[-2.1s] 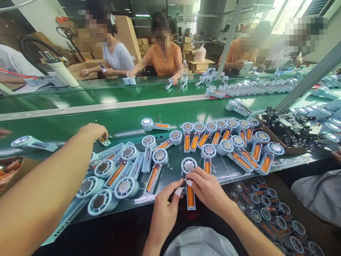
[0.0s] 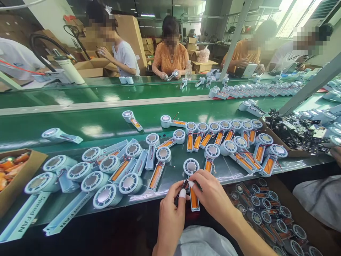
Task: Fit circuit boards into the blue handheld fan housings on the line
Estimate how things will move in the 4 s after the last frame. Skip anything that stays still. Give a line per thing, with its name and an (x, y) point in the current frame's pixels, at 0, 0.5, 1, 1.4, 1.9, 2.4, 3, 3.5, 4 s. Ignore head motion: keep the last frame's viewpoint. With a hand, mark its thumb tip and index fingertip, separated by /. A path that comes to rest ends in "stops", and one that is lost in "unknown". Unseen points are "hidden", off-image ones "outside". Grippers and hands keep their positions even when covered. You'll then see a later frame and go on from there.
blue handheld fan housing with orange battery: (192, 180) (192, 180) (192, 180) (190, 182) (183, 180) (186, 180) (191, 181) (185, 178) (186, 171)
small black circuit board: (181, 189) (180, 189) (178, 188) (208, 196) (202, 183) (196, 200) (204, 198) (196, 190) (199, 197)
left hand: (183, 191)/(185, 183) (183, 190)/(187, 182) (184, 188)/(188, 181) (191, 183)/(188, 180) (185, 179)/(184, 175) (185, 183)/(183, 175) (193, 187)/(192, 175) (186, 180)/(189, 182) (188, 181)/(182, 171)
right hand: (193, 182)/(189, 184) (193, 180)/(189, 183) (191, 180)/(185, 181) (197, 183)/(194, 183) (196, 184)/(196, 174) (196, 211)/(198, 208) (198, 185)/(202, 205) (195, 193)/(192, 187) (198, 194)/(191, 174)

